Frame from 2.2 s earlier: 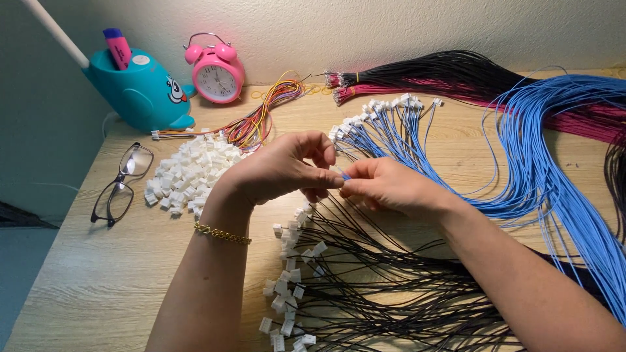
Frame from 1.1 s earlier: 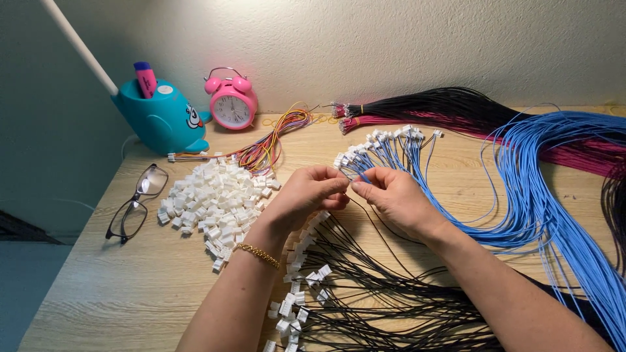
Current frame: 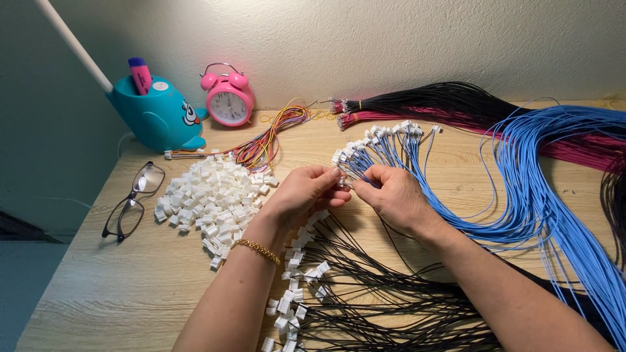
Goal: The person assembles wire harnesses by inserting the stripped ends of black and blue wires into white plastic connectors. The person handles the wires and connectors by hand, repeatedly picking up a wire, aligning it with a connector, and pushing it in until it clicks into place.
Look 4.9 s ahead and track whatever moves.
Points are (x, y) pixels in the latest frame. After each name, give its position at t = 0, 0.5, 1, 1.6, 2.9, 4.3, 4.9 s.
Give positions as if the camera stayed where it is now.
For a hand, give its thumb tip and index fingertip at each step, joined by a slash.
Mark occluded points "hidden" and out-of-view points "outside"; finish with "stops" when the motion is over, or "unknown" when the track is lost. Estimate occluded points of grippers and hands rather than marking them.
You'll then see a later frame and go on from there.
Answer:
white connector with black wire: (342, 181) (340, 181) (342, 180) (344, 181) (344, 177) (346, 183) (354, 171)
small bunch of blue wires: (364, 178) (365, 178) (365, 176) (364, 178) (353, 168) (367, 165) (362, 166)
left hand: (340, 171)/(344, 178) (338, 171)/(344, 178) (339, 171)/(343, 178) (341, 171)/(344, 177) (346, 166)/(347, 171) (333, 193)/(332, 182) (324, 201)/(326, 195)
right hand: (352, 185)/(361, 193) (354, 186)/(360, 191) (356, 186)/(363, 192) (356, 186)/(362, 192) (348, 172)/(345, 176) (362, 167)/(358, 171) (357, 169)/(358, 173)

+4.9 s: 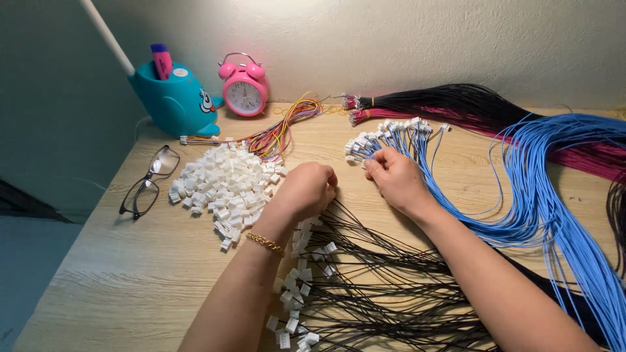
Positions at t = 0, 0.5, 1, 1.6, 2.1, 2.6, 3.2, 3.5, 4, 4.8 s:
white connector with black wire: hidden (335, 171) (340, 171) (339, 164) (341, 161) (342, 160) (346, 158) (345, 160) (355, 166) (357, 158)
small bunch of blue wires: (372, 159) (367, 153) (354, 160) (358, 158) (358, 157) (357, 156) (358, 161) (350, 156) (361, 157) (353, 169)
left hand: (332, 192)/(334, 186) (342, 173)/(343, 164) (345, 168)/(347, 163) (340, 157)/(344, 149) (343, 153)/(340, 143) (347, 151)/(340, 143) (349, 153)/(344, 146) (350, 159)/(347, 150) (336, 191)/(339, 182) (349, 174)/(351, 170)
right hand: (367, 162)/(367, 167) (365, 157)/(366, 156) (352, 169)/(354, 167) (357, 164)/(358, 167) (351, 165)/(355, 169) (346, 166)/(354, 170) (345, 165)/(349, 168) (342, 161)/(338, 163) (363, 164)/(356, 165) (350, 179)/(352, 174)

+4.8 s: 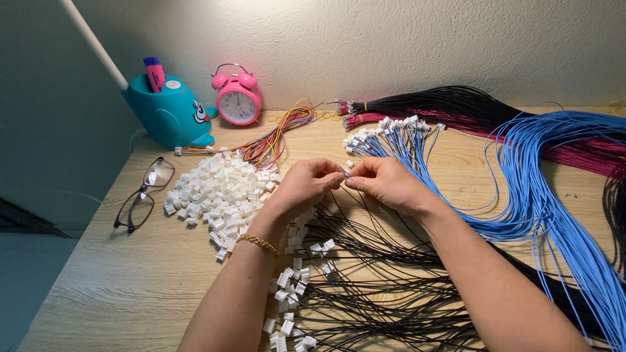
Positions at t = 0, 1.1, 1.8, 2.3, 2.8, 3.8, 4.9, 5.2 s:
white connector with black wire: (340, 177) (342, 175) (341, 176) (339, 175) (341, 174) (349, 165) stops
white connector with black wire: hidden hidden hidden hidden hidden (327, 187) (338, 172) (337, 173)
left hand: (343, 180)/(345, 176) (337, 177)/(344, 170) (337, 177)/(344, 171) (337, 177)/(342, 171) (339, 177)/(344, 172) (328, 181)/(335, 168) (338, 174)/(339, 168) (337, 175)/(340, 169)

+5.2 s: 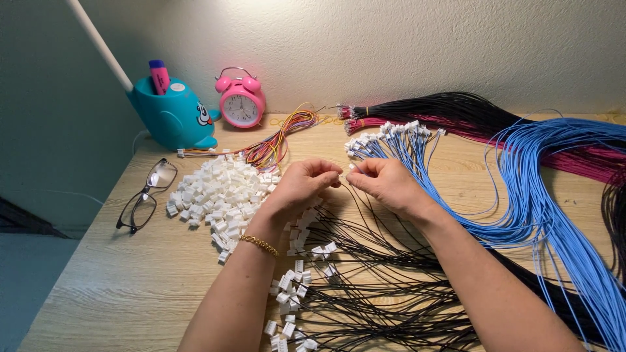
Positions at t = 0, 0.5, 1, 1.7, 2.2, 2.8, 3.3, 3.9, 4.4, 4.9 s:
white connector with black wire: (339, 177) (335, 175) (337, 175) (349, 178) (350, 175) stops
white connector with black wire: hidden hidden hidden hidden hidden hidden (324, 210) (328, 199) (326, 183) (333, 179)
small bunch of blue wires: (350, 173) (350, 177) (349, 177) (351, 159) (359, 164) (353, 197) (354, 196) (358, 188) (361, 181) (359, 169)
left hand: (339, 179)/(342, 172) (333, 172)/(338, 166) (334, 173)/(339, 166) (342, 174)/(343, 167) (334, 200)/(330, 190) (325, 212)/(323, 202) (321, 219)/(317, 219) (326, 207)/(329, 197) (326, 218)/(319, 195) (332, 182)/(336, 179)
right hand: (351, 179)/(351, 178) (350, 181)/(353, 180) (346, 182)/(350, 181) (350, 159)/(345, 159) (358, 170)/(353, 172) (354, 227)/(356, 216) (354, 220)/(369, 222) (358, 210)/(370, 211) (363, 201)/(371, 203) (361, 172)/(357, 185)

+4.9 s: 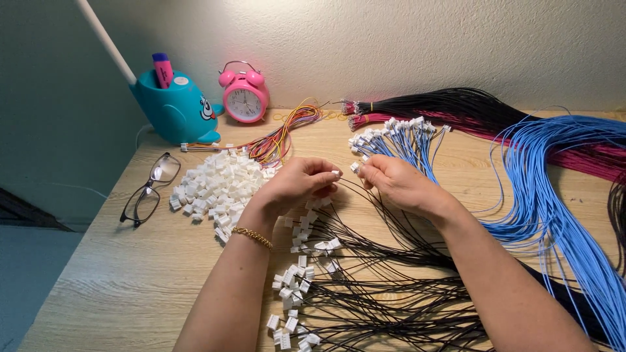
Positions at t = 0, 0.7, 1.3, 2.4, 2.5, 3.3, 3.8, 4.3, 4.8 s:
white connector with black wire: (336, 174) (339, 168) (340, 170) (343, 172) (342, 171) (353, 171) (353, 177) stops
small bunch of blue wires: (363, 164) (352, 170) (350, 171) (351, 172) (350, 171) (362, 170) (390, 200) stops
left hand: (336, 177)/(340, 174) (337, 168)/(340, 165) (337, 170)/(341, 162) (340, 171)/(342, 164) (339, 172)/(342, 164) stops
right hand: (365, 168)/(361, 180) (359, 169)/(355, 169) (353, 168)/(356, 172) (353, 171)/(359, 177) (352, 171)/(360, 177) (362, 162)/(361, 163) (399, 149)/(394, 152) outside/(593, 336) (617, 342)/outside

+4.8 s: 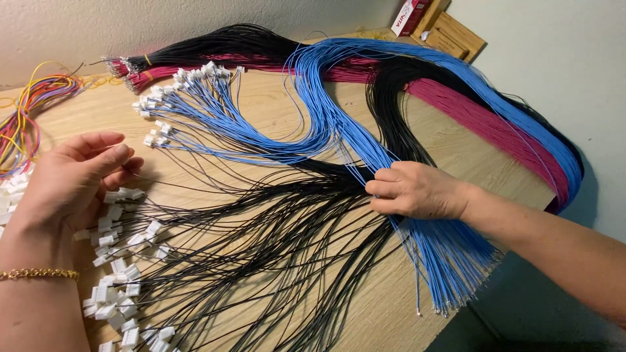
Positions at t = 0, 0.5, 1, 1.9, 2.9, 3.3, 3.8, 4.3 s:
small bunch of blue wires: (372, 186) (447, 138) (173, 73) (149, 131) (143, 129) (140, 134) (130, 125) (133, 135)
right hand: (378, 186)/(382, 200) (444, 145)/(440, 138) (166, 80)/(139, 79) (140, 140)/(146, 144) (137, 142)/(149, 146) (132, 146)/(143, 149) (132, 130)/(129, 135) (136, 141)/(134, 139)

